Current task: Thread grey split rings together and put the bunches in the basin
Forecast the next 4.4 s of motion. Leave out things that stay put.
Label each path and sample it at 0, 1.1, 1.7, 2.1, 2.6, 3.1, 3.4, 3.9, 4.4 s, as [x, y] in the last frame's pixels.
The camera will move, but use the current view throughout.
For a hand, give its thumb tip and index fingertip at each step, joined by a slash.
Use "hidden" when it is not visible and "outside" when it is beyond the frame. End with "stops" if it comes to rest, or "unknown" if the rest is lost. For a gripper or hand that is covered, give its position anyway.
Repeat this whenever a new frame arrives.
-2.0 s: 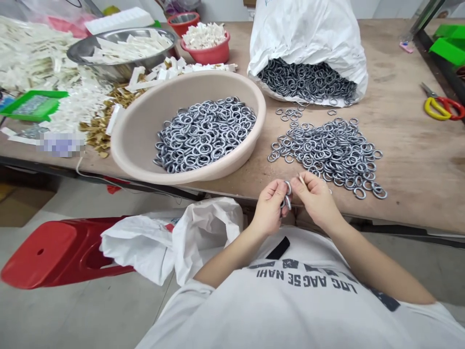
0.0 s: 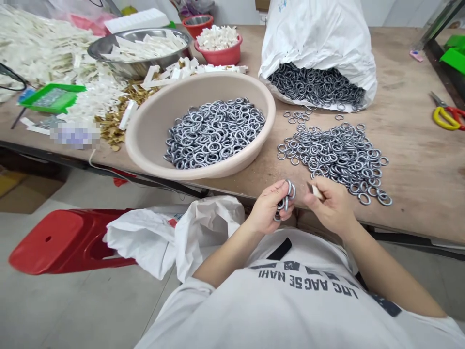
small white-handled knife: [315, 191] [303, 169] [313, 171] [313, 177] [319, 179] [305, 181] [294, 161] [296, 168] [303, 186]
bunch of grey rings: hidden hidden [280, 146] [296, 183] [306, 189] [298, 189] [275, 181] [265, 177] [283, 190]
left hand: [290, 182]/[291, 195] [229, 120]/[217, 127] [281, 158]/[286, 154] [301, 185]/[301, 184] [308, 196]/[303, 200] [301, 204]/[298, 207] [276, 186]/[282, 196] [277, 181]/[280, 177] [296, 201]/[293, 201]
right hand: [300, 194]/[313, 201] [300, 172]/[309, 186] [312, 172]/[314, 182] [300, 180]/[304, 179] [309, 184]/[311, 185] [307, 181]/[312, 194] [298, 164]/[303, 162] [291, 172]/[291, 173] [295, 189]/[297, 189]

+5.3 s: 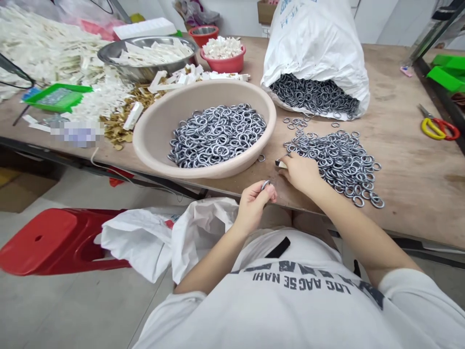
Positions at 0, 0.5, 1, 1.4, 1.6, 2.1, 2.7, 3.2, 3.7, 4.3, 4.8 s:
small white-handled knife: [281, 165] [300, 177] [303, 180] [296, 193] [296, 179] [270, 168] [304, 187] [302, 199] [303, 171] [311, 185] [308, 190]
bunch of grey rings: [265, 185] [281, 189] [286, 189] [285, 189] [284, 196] [249, 184] [288, 188] [289, 191] [283, 187] [290, 188] [288, 192]
left hand: [274, 186]/[273, 199] [291, 199]/[289, 190] [292, 198]/[289, 200] [291, 198]/[289, 199] [289, 203]/[290, 203] [258, 186]/[259, 191] [292, 189]/[292, 198] [292, 187]/[290, 199] [290, 192]/[289, 193] [298, 194]/[297, 195] [296, 201]/[297, 199]
right hand: [281, 170]/[283, 163] [293, 182]/[297, 197] [293, 183]/[298, 193] [295, 195]/[309, 207] [296, 178]/[305, 193] [276, 168]/[274, 166] [293, 189]/[292, 185] [297, 205]/[304, 211] [300, 175]/[306, 170] [301, 186]/[304, 195] [302, 193]/[305, 197]

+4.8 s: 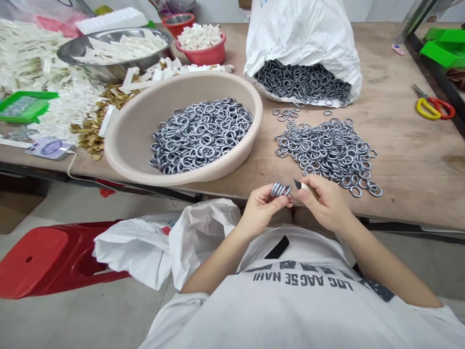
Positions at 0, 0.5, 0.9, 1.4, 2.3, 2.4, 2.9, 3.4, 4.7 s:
small white-handled knife: [302, 186] [293, 196] [307, 168] [310, 177] [307, 175] [302, 183] [295, 189] [304, 186] [289, 189]
bunch of grey rings: [280, 190] [281, 192] [267, 187] [283, 183] [286, 185] [285, 186] [285, 189] [284, 182] [275, 184]
left hand: [290, 199]/[291, 198] [291, 204]/[289, 202] [278, 192]/[275, 193] [293, 189]/[295, 184] [293, 186]/[294, 190] [292, 185]/[293, 190] [288, 183]/[285, 192] [286, 181]/[287, 186] [282, 194]/[285, 188]
right hand: [295, 190]/[300, 194] [293, 196]/[304, 207] [303, 172]/[311, 169] [298, 183]/[299, 179] [293, 183]/[290, 177] [290, 189]/[287, 180] [293, 193]/[300, 200] [293, 188]/[294, 190] [291, 190]/[295, 198]

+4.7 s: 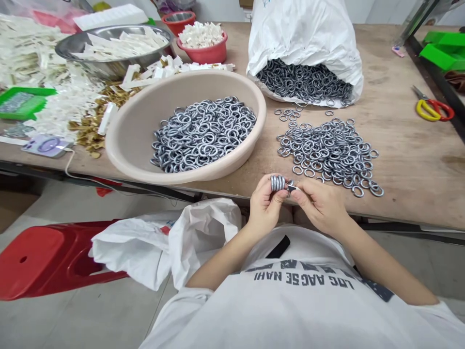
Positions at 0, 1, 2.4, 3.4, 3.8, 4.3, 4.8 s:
small white-handled knife: [293, 188] [308, 175] [278, 143] [232, 131] [381, 124] [363, 135] [333, 167]
bunch of grey rings: [279, 183] [287, 186] [195, 99] hidden hidden hidden hidden
left hand: [287, 193]/[289, 187] [293, 185]/[293, 190] [220, 116]/[215, 134] unknown
right hand: [295, 189]/[299, 197] [295, 177]/[295, 180] [278, 150]/[285, 165] [219, 130]/[221, 130] [371, 121]/[366, 121] [357, 137]/[355, 125] [321, 164]/[317, 177]

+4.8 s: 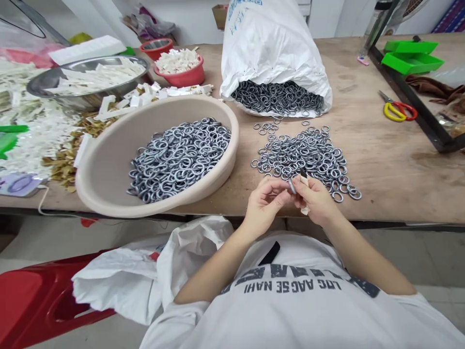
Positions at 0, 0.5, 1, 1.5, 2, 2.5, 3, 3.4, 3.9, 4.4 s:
small white-handled knife: [304, 181] [307, 190] [294, 191] [284, 204] [266, 178] [276, 195] [268, 205] [285, 183] [283, 192] [275, 211]
bunch of grey rings: [292, 187] [286, 197] [282, 202] [280, 204] [244, 195] [256, 200] [260, 202] [248, 194] [266, 200] [265, 206]
left hand: [289, 195]/[289, 189] [285, 208]/[287, 201] [283, 210]/[285, 210] [282, 220]/[284, 220] [252, 201]/[253, 200] [265, 208]/[263, 206] [265, 210]/[262, 210] [252, 200]/[253, 202] [276, 210]/[274, 202] [274, 216]/[271, 217]
right hand: [291, 180]/[292, 191] [288, 193]/[289, 193] [288, 198]/[288, 202] [285, 201]/[295, 211] [264, 183]/[267, 185] [262, 198]/[264, 194] [267, 207]/[278, 216] [284, 187]/[291, 184] [274, 190]/[273, 202] [275, 216]/[284, 221]

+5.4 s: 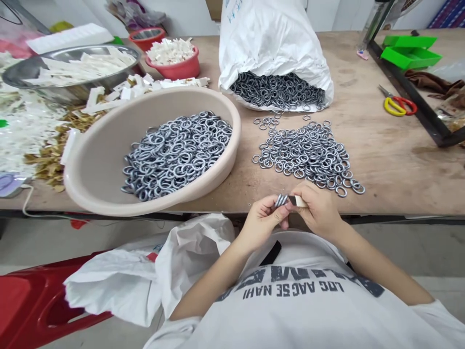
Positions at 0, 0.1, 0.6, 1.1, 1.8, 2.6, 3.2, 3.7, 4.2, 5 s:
small white-handled knife: [297, 201] [300, 201] [291, 209] [304, 188] [298, 204] [289, 209] [292, 207] [282, 203] [372, 186] [330, 189]
bunch of grey rings: [281, 201] [280, 202] [280, 204] [264, 200] [279, 204] [275, 205] [284, 210] [270, 198] hidden hidden
left hand: [290, 208]/[292, 211] [287, 210]/[290, 211] [285, 212]/[286, 214] [274, 204]/[276, 208] [287, 214]/[290, 210] [281, 212]/[283, 214] [284, 224]/[288, 225] [268, 193]/[278, 196] unknown
right hand: [288, 202]/[291, 204] [287, 201]/[290, 203] [289, 215]/[301, 223] [303, 191]/[307, 190] [285, 207]/[291, 207] [288, 215]/[298, 221] [277, 212]/[275, 198] [270, 207]/[271, 198] [358, 186]/[367, 180] [319, 196]/[327, 180]

